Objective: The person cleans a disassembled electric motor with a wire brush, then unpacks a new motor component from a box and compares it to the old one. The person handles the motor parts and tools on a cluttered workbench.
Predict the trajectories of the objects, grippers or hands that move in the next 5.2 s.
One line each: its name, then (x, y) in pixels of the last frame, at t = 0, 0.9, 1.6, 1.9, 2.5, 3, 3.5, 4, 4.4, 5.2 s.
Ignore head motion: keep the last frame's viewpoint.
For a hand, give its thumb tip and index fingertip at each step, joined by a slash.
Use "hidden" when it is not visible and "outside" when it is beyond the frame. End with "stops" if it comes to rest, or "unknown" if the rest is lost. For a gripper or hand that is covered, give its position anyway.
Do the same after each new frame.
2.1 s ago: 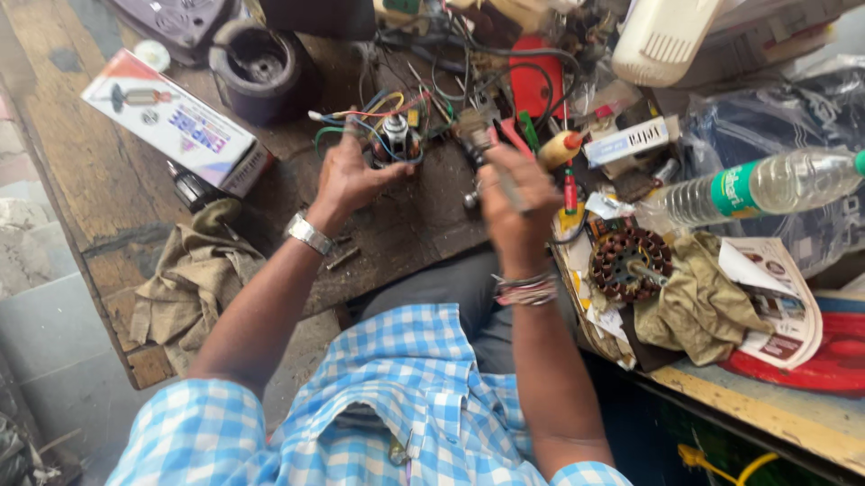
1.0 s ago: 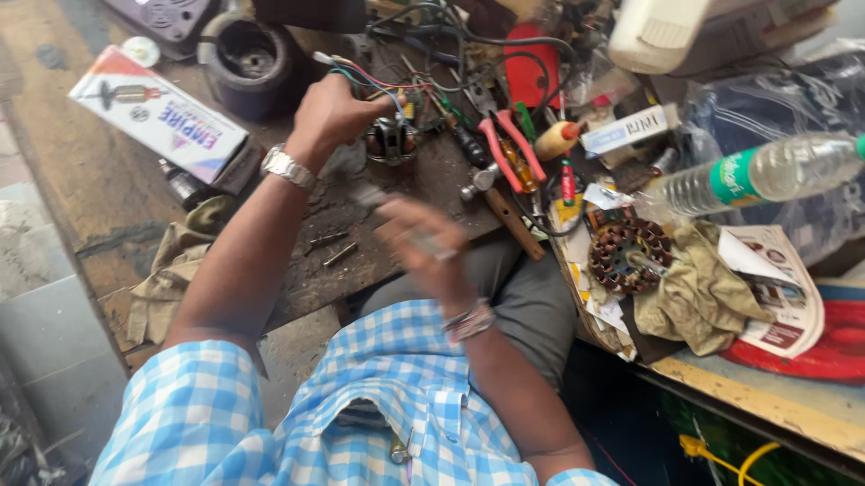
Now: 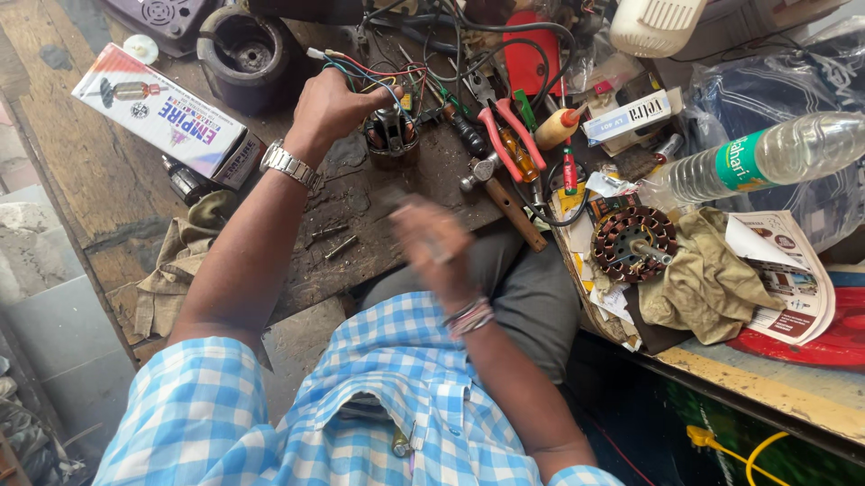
electric motor with colored wires: (392, 135) (381, 110) (364, 78) (349, 56) (344, 38) (280, 26) (275, 29) (293, 27) (312, 17) (318, 41)
small cleaning brush: (424, 232) (501, 169) (380, 190) (445, 150) (501, 98) (402, 83) (419, 212) (348, 105) (336, 141) (422, 134)
left hand: (405, 91)/(349, 117) (367, 85)/(371, 105) (344, 47)/(355, 65) (317, 24)/(330, 52) (320, 23)/(334, 44) outside/(241, 18) outside/(245, 20) outside/(254, 14) outside/(280, 2) (299, 39)/(281, 10)
right hand: (401, 227)/(399, 213) (493, 180)/(507, 163) (380, 194)/(377, 178) (438, 147)/(440, 134) (490, 122)/(498, 105) (398, 110)/(387, 101) (408, 190)/(394, 186) (337, 122)/(334, 108) (315, 130)/(314, 119) (421, 138)/(405, 128)

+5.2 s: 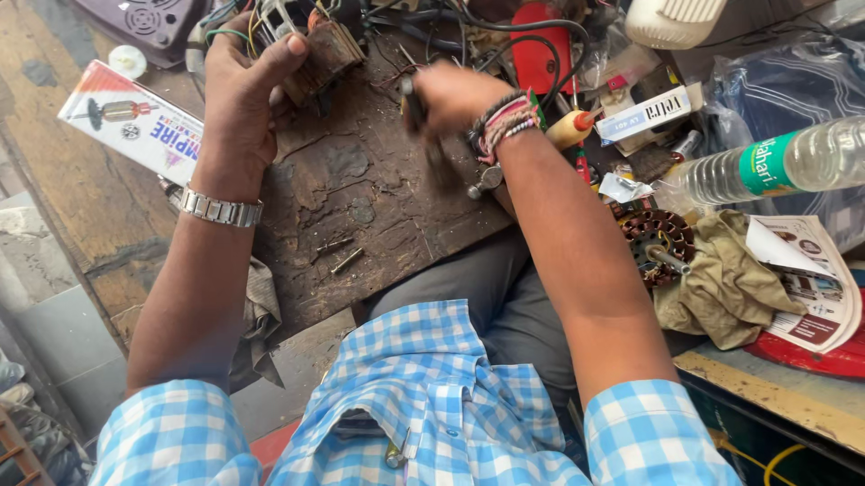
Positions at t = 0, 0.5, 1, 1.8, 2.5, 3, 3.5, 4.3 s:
electric motor with colored wires: (314, 49) (319, 70) (316, 79) (314, 65) (397, 138) (398, 145) stops
small cleaning brush: (426, 135) (429, 117) (418, 153) (311, 232) hidden hidden (293, 251) (293, 251)
white Empire cardboard box: (143, 126) (143, 126) (143, 126) (143, 126) (143, 126) (143, 126) (143, 126) (414, 232)
left hand: (294, 46)/(272, 10) (300, 69)/(273, 34) (299, 75)/(268, 45) (306, 63)/(262, 21) (405, 159)/(324, 78) (367, 190)/(335, 137) (119, 100)/outside (409, 275)/(468, 231)
right hand: (425, 138)/(408, 127) (440, 134)/(421, 119) (406, 148)/(391, 128) (319, 268)/(292, 255) (452, 224)/(440, 206) (458, 222)/(452, 199) (415, 256)/(403, 236) (478, 264)/(496, 233)

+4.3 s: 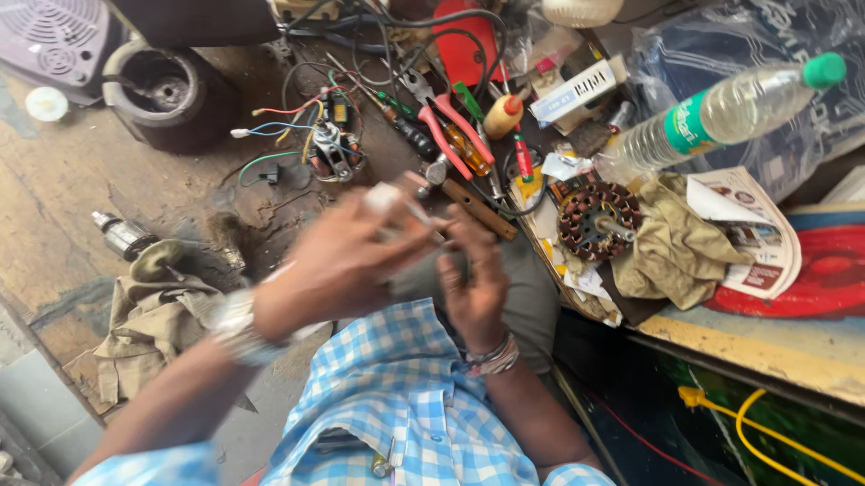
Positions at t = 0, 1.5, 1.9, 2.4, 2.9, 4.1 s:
white Empire cardboard box: (368, 236) (385, 225) (384, 223) (384, 231) (385, 227) (384, 211)
clear plastic bag: hidden hidden (389, 232) (389, 232) (372, 236) (372, 300)
blue armature with white fan: hidden hidden (375, 236) (375, 236) (367, 237) (373, 297)
left hand: (372, 281)/(423, 228) (318, 274)/(307, 219) (332, 212)/(298, 166) (315, 178)/(311, 171) (326, 204)/(307, 175) (336, 221)/(318, 187)
right hand: (437, 260)/(450, 227) (455, 268)/(461, 211) (428, 227)/(467, 157) (401, 285)/(395, 263) (375, 279)/(375, 262) (367, 314)/(358, 273)

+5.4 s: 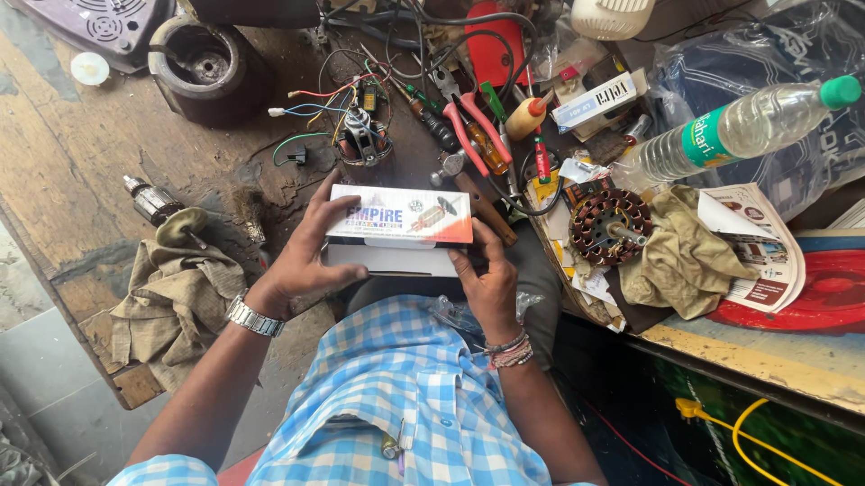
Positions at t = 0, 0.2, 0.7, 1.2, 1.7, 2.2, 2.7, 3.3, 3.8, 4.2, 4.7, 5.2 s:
white Empire cardboard box: (399, 229) (402, 227) (406, 223) (405, 222) (407, 220) (422, 239) hidden hidden hidden hidden hidden hidden
clear plastic bag: (466, 317) (466, 317) (466, 317) (466, 317) (466, 317) (466, 317) (466, 317) (500, 315) (482, 264) (414, 214) (442, 216) (420, 198)
blue armature with white fan: (457, 317) (457, 317) (457, 317) (457, 317) (457, 317) (457, 317) (457, 317) (485, 315) (461, 278) (383, 234) (387, 238) (361, 215)
left hand: (361, 273)/(358, 200) (370, 271)/(364, 196) (365, 271)/(366, 196) (372, 262)/(381, 207) (376, 256)/(389, 211) (395, 286)/(411, 239) (454, 315)/(471, 268) (466, 313)/(475, 298) (455, 301)/(455, 254) (383, 230)/(389, 201) (363, 199)/(372, 207) (328, 173)/(331, 186)
right hand: (448, 253)/(474, 218) (440, 260)/(472, 215) (429, 268)/(463, 210) (435, 255)/(431, 230) (431, 251)/(426, 231) (443, 280)/(447, 250) (572, 433)/(582, 419) (552, 335)/(557, 328) (536, 293)/(547, 274) (461, 195)/(454, 159) (528, 158)/(526, 153) (466, 208)/(476, 184)

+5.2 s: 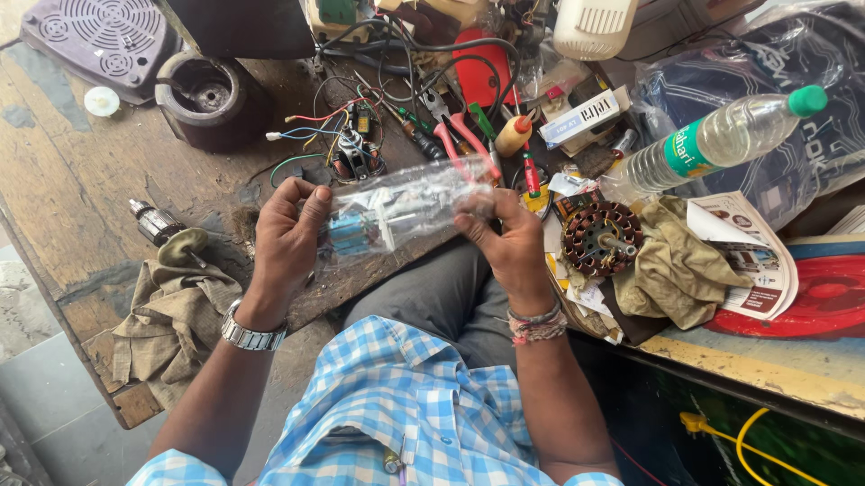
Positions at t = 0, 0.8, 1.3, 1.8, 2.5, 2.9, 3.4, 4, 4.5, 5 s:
clear plastic bag: (406, 211) (400, 253) (390, 299) (293, 191) (171, 99) (269, 110) (316, 116) (410, 152) (394, 212) (402, 263)
blue armature with white fan: (354, 231) (358, 252) (383, 297) (451, 266) (411, 220) (398, 217) stops
left hand: (325, 193)/(328, 205) (340, 208)/(335, 218) (392, 258)/(370, 253) (175, 180)/(179, 173) (200, 185)/(157, 139) (269, 206)/(242, 160) (313, 213)/(290, 177) (383, 245)/(385, 209) (371, 203)/(376, 190) (340, 245)/(335, 239)
right hand: (459, 223)/(468, 200) (458, 283)/(443, 251) (415, 328)/(406, 321) (462, 284)/(453, 279) (416, 253)/(405, 254) (398, 262)/(393, 257) (429, 250)/(434, 230) (448, 241)/(451, 223) (446, 269)/(446, 241) (454, 280)/(451, 274)

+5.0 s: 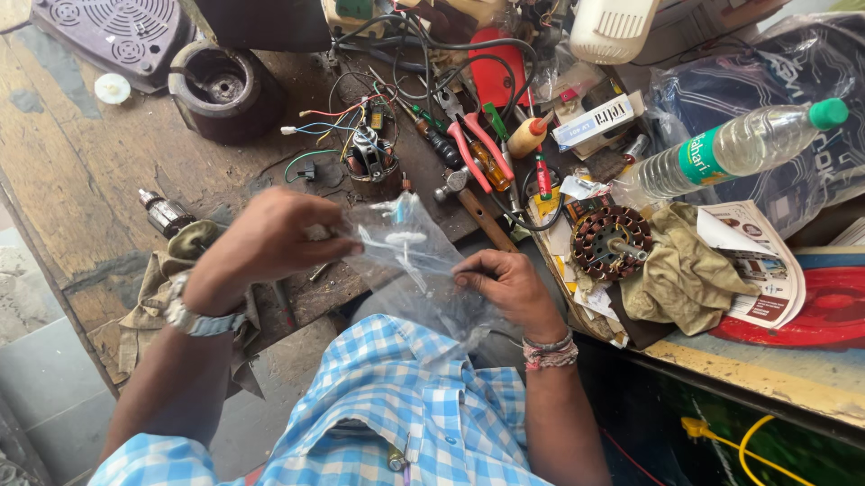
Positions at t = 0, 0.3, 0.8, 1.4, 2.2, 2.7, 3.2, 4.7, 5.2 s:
clear plastic bag: (416, 263) (412, 238) (429, 282) (437, 293) (472, 270) (482, 331) hidden hidden hidden
dark worn armature with dirty fan: (169, 217) (169, 217) (169, 217) (169, 217) (169, 217) (169, 217) (169, 217) (282, 163) (226, 161)
left hand: (348, 242)/(343, 235) (407, 270)/(416, 229) (402, 274)/(409, 217) (412, 286)/(431, 274) (444, 302)/(456, 296) (429, 327)/(464, 315) (426, 306)/(445, 280) (301, 181)/(263, 110) (234, 181)/(217, 119)
right hand: (460, 280)/(457, 273) (454, 270)/(451, 261) (476, 258)/(474, 282) (472, 286)/(468, 287) (486, 254)/(480, 244) (515, 337)/(514, 336) (558, 430)/(547, 435) (497, 292)/(501, 289) (495, 292)/(499, 289)

